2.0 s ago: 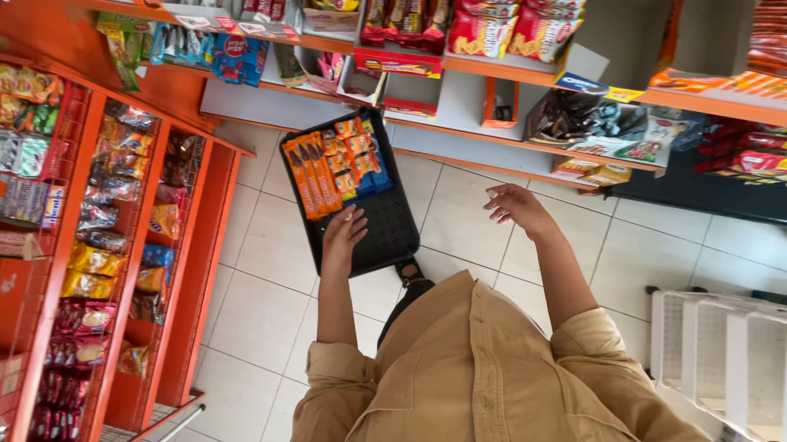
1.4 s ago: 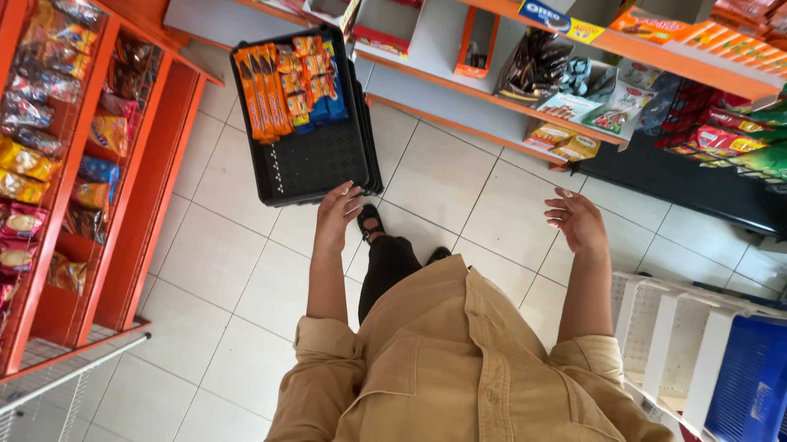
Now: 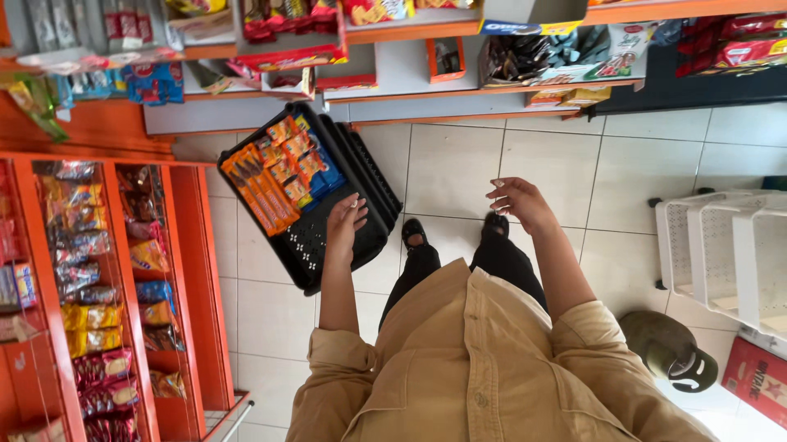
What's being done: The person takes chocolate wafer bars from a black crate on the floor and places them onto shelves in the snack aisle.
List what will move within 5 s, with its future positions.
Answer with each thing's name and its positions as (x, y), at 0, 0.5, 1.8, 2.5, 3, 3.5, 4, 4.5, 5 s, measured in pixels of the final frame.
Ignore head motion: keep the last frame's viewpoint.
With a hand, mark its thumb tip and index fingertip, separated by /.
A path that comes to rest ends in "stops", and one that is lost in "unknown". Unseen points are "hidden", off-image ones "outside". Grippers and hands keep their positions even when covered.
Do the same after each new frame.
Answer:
dark brown Selamat chocolate wafer bar: hidden hidden (553, 79) (447, 181) (391, 207) (352, 239) (359, 234) (338, 234) (342, 232)
left hand: (356, 204)/(357, 195) (484, 153)/(478, 141) (555, 83)/(557, 67) (420, 177)/(414, 179) (353, 236)/(339, 221) (304, 294)/(283, 269) (303, 280)/(297, 275) (274, 283)/(248, 272) (301, 262)/(284, 259)
right hand: (496, 183)/(494, 182) (550, 122)/(548, 111) (573, 70)/(576, 64) (504, 189)/(497, 181) (429, 211)/(426, 197) (381, 248)/(387, 244) (393, 217)/(392, 209) (368, 233)/(365, 217) (354, 222)/(347, 213)

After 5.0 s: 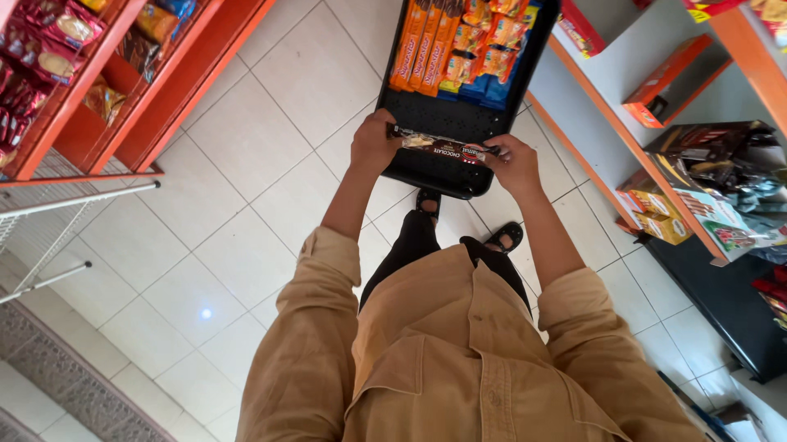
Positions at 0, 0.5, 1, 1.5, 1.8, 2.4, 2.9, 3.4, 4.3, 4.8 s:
dark brown Selamat chocolate wafer bar: (445, 146) (432, 163) (419, 165) (411, 166) stops
dark brown Selamat chocolate wafer bar: hidden hidden hidden hidden hidden hidden (698, 187) (769, 244) (666, 289) (570, 237)
left hand: (405, 137)/(393, 119) (393, 145)/(396, 140) (390, 131)/(388, 137) (458, 172)/(460, 154) (531, 212)/(535, 198) (653, 227)/(671, 200) (660, 210)/(657, 190) (671, 241)/(678, 202) (597, 268)/(603, 233) (500, 214)/(490, 184)
right hand: (485, 154)/(489, 141) (463, 168)/(465, 166) (453, 165)/(456, 159) (611, 210)/(611, 206) (664, 281)/(659, 276) (691, 238)/(705, 229) (687, 198)/(691, 196) (778, 263)/outside (680, 304)/(700, 287) (610, 254)/(631, 212)

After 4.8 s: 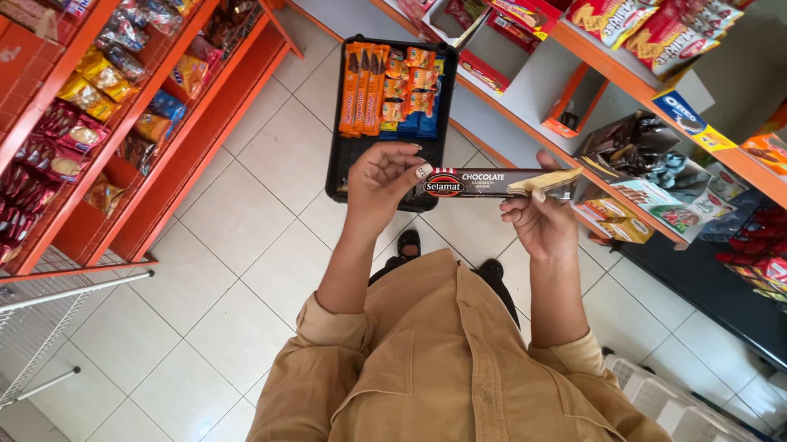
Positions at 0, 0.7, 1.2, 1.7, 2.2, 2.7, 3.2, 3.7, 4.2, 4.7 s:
dark brown Selamat chocolate wafer bar: (494, 184) (487, 161) (459, 158) (386, 184) (383, 191) (380, 203) (374, 198) (375, 202) (348, 197) (348, 197)
left hand: (427, 168)/(415, 147) (449, 215)/(459, 221) (423, 185)/(439, 176) (377, 178)/(375, 171) (369, 187)/(377, 179) (361, 200)/(368, 191) (360, 198)/(368, 187) (359, 193)/(360, 193) (456, 177)/(460, 161) (603, 206)/(609, 187)
right hand: (537, 198)/(542, 160) (480, 150)/(483, 151) (451, 152)/(450, 147) (506, 230)/(507, 239) (531, 297)/(523, 315) (546, 281)/(534, 297) (555, 286)/(543, 301) (570, 286)/(557, 301) (606, 250)/(605, 248) (625, 202)/(633, 190)

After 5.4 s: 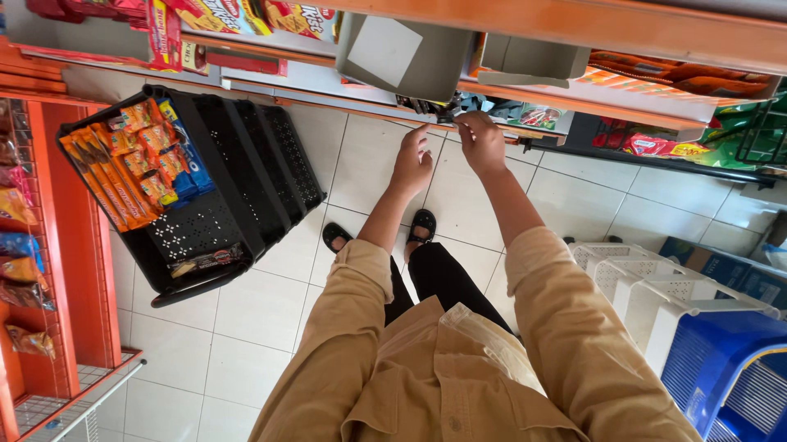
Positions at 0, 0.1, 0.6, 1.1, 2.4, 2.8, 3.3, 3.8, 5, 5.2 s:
dark brown Selamat chocolate wafer bar: (456, 115) (451, 117) (423, 214) (221, 317) (28, 414) (36, 423) outside outside outside outside
left hand: (428, 155)/(430, 125) (428, 152)/(427, 121) (398, 215)/(393, 182) (206, 292)/(205, 263) (124, 353)/(92, 298) (136, 343)/(120, 307) (22, 386)/(6, 344) (5, 416)/outside (109, 379)/(89, 359) (103, 380)/(80, 355)
right hand: (459, 124)/(453, 121) (463, 126)/(459, 121) (511, 190)/(510, 191) (393, 246)/(393, 252) (190, 327)/(164, 320) (176, 354)/(155, 338) (158, 394)/(139, 372) (207, 392)/(206, 360) (131, 403)/(104, 388) (148, 388)/(124, 378)

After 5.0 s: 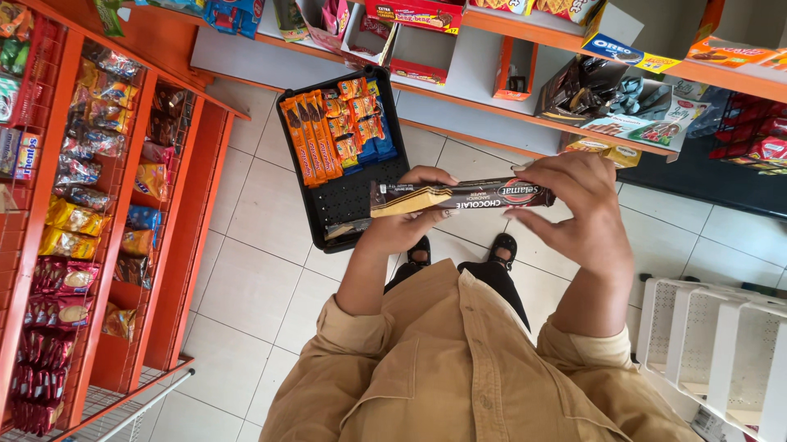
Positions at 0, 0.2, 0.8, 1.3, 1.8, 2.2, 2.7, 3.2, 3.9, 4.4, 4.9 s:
dark brown Selamat chocolate wafer bar: (462, 196) (460, 195) (440, 177) (402, 163) (362, 195) (363, 224) (377, 230) (357, 233) stops
dark brown Selamat chocolate wafer bar: hidden hidden hidden hidden hidden hidden hidden hidden hidden (587, 125) (689, 129)
left hand: (448, 207)/(449, 179) (447, 206)/(445, 173) (405, 186)/(399, 154) (349, 174)/(312, 139) (367, 203)/(370, 179) (364, 226)/(372, 214) (366, 233)/(381, 224) (389, 205)/(385, 191) (560, 166)/(558, 157) (581, 152)/(581, 132) (572, 159)/(568, 155)
right hand: (504, 208)/(514, 173) (509, 202)/(515, 176) (492, 185)/(499, 161) (463, 157)/(466, 138) (391, 181)/(389, 172) (447, 181)/(445, 179) (508, 195)/(507, 200) (555, 200)/(551, 202) (610, 155)/(613, 144) (593, 134)/(590, 122) (713, 139)/(718, 130)

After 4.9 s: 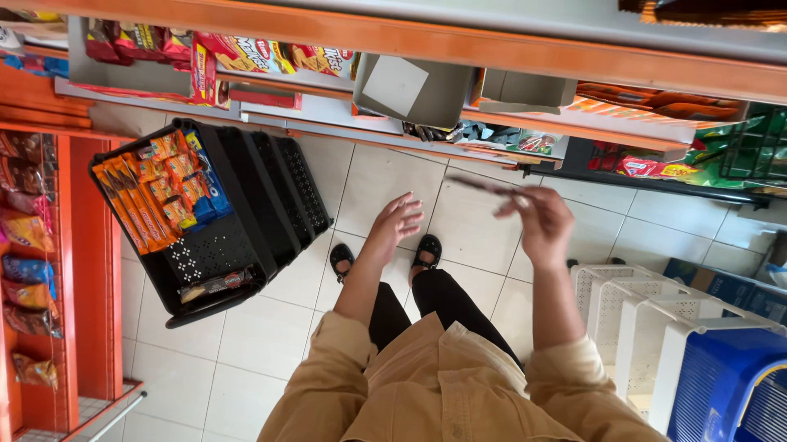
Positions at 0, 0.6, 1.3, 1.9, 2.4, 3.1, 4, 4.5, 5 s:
dark brown Selamat chocolate wafer bar: (489, 188) (382, 296) (222, 331) (207, 331) (218, 314) (160, 352) (200, 288) (202, 280) (197, 305)
left hand: (406, 204)/(411, 193) (286, 312)/(298, 256) (122, 356)/(119, 312) (119, 355)/(116, 325) (227, 341)/(241, 311) (155, 367)/(136, 327) (143, 284)/(140, 279) (150, 274)/(147, 266) (169, 265)/(191, 263)
right hand: (515, 197)/(515, 190) (504, 331)/(477, 295) (314, 327)/(304, 294) (286, 325)/(279, 296) (184, 377)/(186, 344) (193, 367)/(179, 349) (255, 293)/(263, 278) (249, 285)/(263, 271) (161, 373)/(160, 279)

